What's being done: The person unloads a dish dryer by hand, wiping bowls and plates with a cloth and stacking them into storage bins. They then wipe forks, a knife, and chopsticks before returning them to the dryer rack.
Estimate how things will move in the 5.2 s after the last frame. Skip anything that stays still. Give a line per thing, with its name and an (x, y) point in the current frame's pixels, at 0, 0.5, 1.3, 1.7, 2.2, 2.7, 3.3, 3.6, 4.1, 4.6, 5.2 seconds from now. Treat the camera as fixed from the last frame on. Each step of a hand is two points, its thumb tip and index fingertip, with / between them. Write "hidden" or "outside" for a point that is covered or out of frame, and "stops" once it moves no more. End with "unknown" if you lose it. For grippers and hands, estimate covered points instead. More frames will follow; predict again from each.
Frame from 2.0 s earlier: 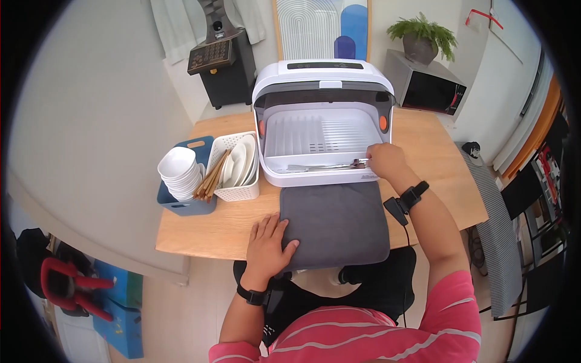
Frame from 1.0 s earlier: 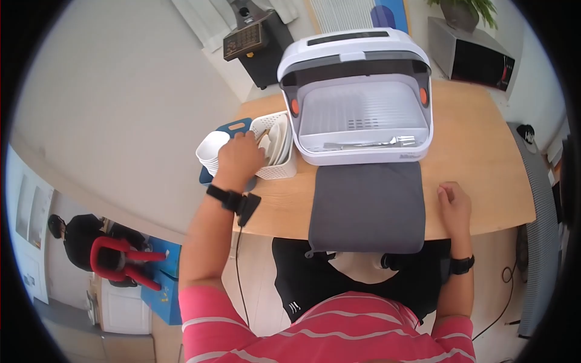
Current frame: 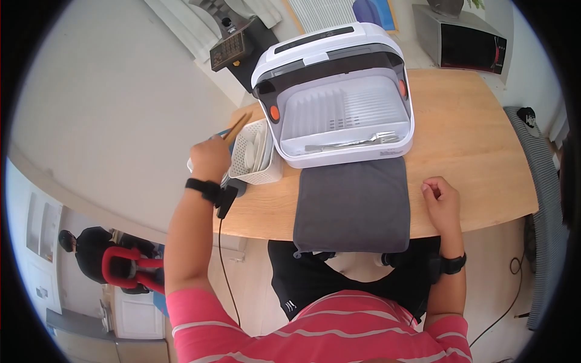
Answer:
bundle of wooden chopsticks: (231, 132) (322, 202) (346, 212) (331, 211) (324, 208) (319, 209) (309, 200) (309, 200) (309, 200) hidden hidden
gray cloth: (352, 206) (352, 206) (352, 206) (352, 206) (352, 206) (352, 206) (354, 208) (354, 210) (348, 202) (351, 186) (352, 182)
left hand: (219, 152)/(216, 149) (286, 215)/(292, 198) (338, 230)/(329, 199) (324, 210)/(306, 186) (312, 192)/(312, 176) (297, 188)/(309, 173) (306, 255)/(306, 250) (301, 249)/(313, 247) (340, 250)/(331, 220) (343, 213)/(331, 185) (344, 202)/(333, 176)
right hand: (425, 185)/(426, 185) (424, 185)/(425, 184) (403, 194)/(407, 180) (380, 191)/(388, 176) (389, 182)/(394, 172) (398, 172)/(393, 164) (410, 234)/(419, 244) (399, 245)/(400, 253) (375, 229)/(377, 215) (349, 221)/(364, 190) (350, 208)/(364, 179)

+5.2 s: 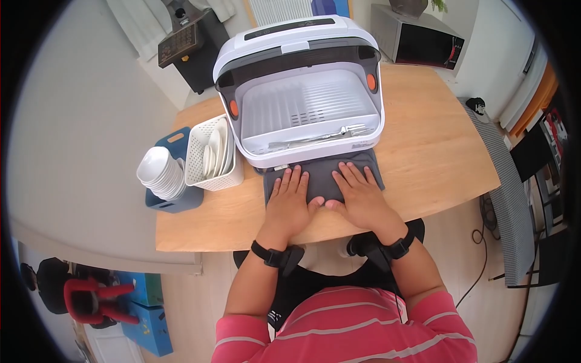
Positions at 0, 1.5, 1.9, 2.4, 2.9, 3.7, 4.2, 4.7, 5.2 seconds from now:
bundle of wooden chopsticks: hidden (314, 169) (321, 170) hidden hidden (312, 186) stops
gray cloth: (322, 178) (324, 185) (326, 188) (323, 181) (322, 183) (326, 203) stops
left hand: (320, 199)/(303, 173) (326, 221)/(306, 188) (327, 229)/(308, 195) (314, 198)/(296, 172) (276, 190)/(263, 171) (281, 221)/(269, 195) unknown
right hand: (328, 204)/(338, 173) (331, 228)/(341, 192) (332, 231)/(342, 194) (345, 193)/(352, 169) (370, 166)/(371, 153) (338, 206)/(337, 165) (331, 208)/(330, 161) (336, 204)/(331, 166) (344, 193)/(337, 178)

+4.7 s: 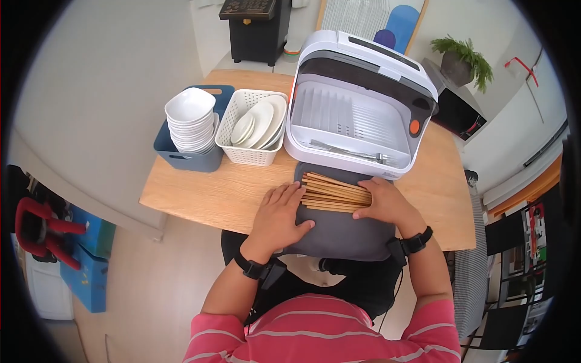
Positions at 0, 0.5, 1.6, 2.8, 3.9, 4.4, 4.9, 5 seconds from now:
bundle of wooden chopsticks: (340, 194) (342, 192) (353, 189) (342, 148) stops
right hand: (357, 218)/(362, 183) (365, 211)/(363, 196) (379, 204)/(380, 196) (383, 152)/(379, 146) (405, 212)/(406, 211) stops

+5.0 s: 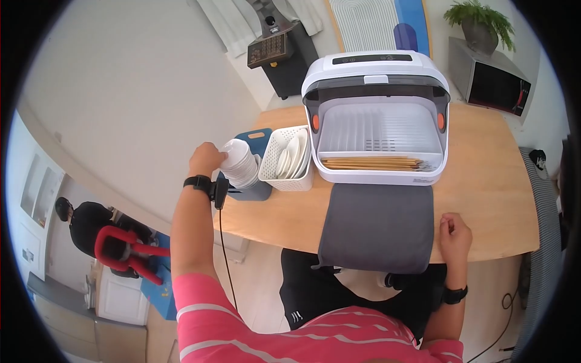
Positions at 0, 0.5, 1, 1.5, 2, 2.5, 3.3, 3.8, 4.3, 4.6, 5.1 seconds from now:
gray cloth: (378, 227) (378, 227) (378, 227) (387, 227) (358, 237) (369, 243) (359, 242) (396, 218) (413, 223) stops
small white bowl: (233, 153) (218, 140) (349, 222) (351, 218) (350, 241) (355, 226) (343, 231) (349, 216) (416, 122) (418, 125) (417, 120)
left hand: (225, 156)/(215, 152) (208, 142)/(201, 143) (334, 221)/(345, 212) (328, 223)/(350, 207) (329, 222)/(358, 223) (339, 247)/(349, 207) (316, 223)/(347, 212) (346, 221)/(350, 194) (424, 136)/(414, 109) (423, 139)/(416, 115) (424, 130)/(419, 115)
right hand: (445, 220)/(446, 217) (444, 219)/(445, 217) (430, 226)/(438, 222) (422, 220)/(420, 222) (348, 224)/(349, 210) (363, 224)/(365, 213) (345, 242)/(357, 212) (417, 199)/(424, 196) (441, 229)/(451, 216) (441, 228)/(446, 223) (439, 230)/(443, 225)

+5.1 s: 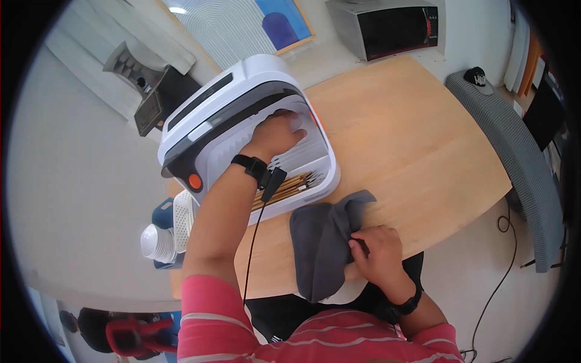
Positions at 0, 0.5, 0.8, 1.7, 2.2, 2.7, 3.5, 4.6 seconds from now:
left hand: (303, 134)/(295, 117) (238, 219)/(244, 217) (209, 241)/(211, 242) (191, 249)/(191, 250) (191, 247)/(191, 248) (192, 243)/(193, 242) (200, 235)/(201, 237) (195, 236)/(196, 238)
right hand: (352, 245)/(355, 239) (353, 241)/(355, 236) (327, 256)/(329, 251) (248, 310)/(247, 298) (250, 307)/(251, 302) (250, 309)/(249, 301) (251, 301)/(246, 297) (244, 297)/(248, 297)

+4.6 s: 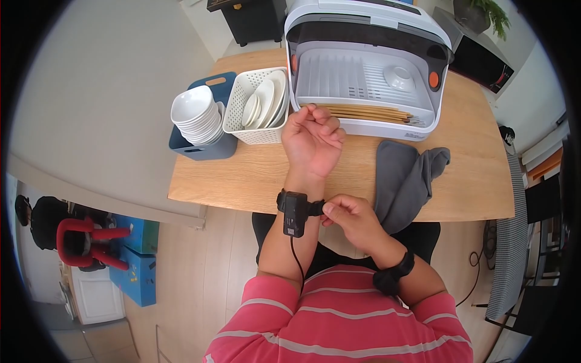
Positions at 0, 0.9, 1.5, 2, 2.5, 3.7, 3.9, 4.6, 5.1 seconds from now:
left hand: (304, 109)/(309, 110) (308, 108)/(312, 110) (311, 108)/(317, 110) (314, 114)/(320, 117) (310, 111)/(315, 111) (415, 224)/(428, 211) (413, 233)/(425, 221) (452, 252)/(461, 244) (448, 255)/(452, 249)
right hand: (323, 208)/(321, 210) (328, 207)/(329, 199) (326, 214)/(328, 211) (322, 214)/(326, 204) (330, 210)/(326, 205) (476, 133)/(465, 141) (370, 253)/(365, 242) unknown

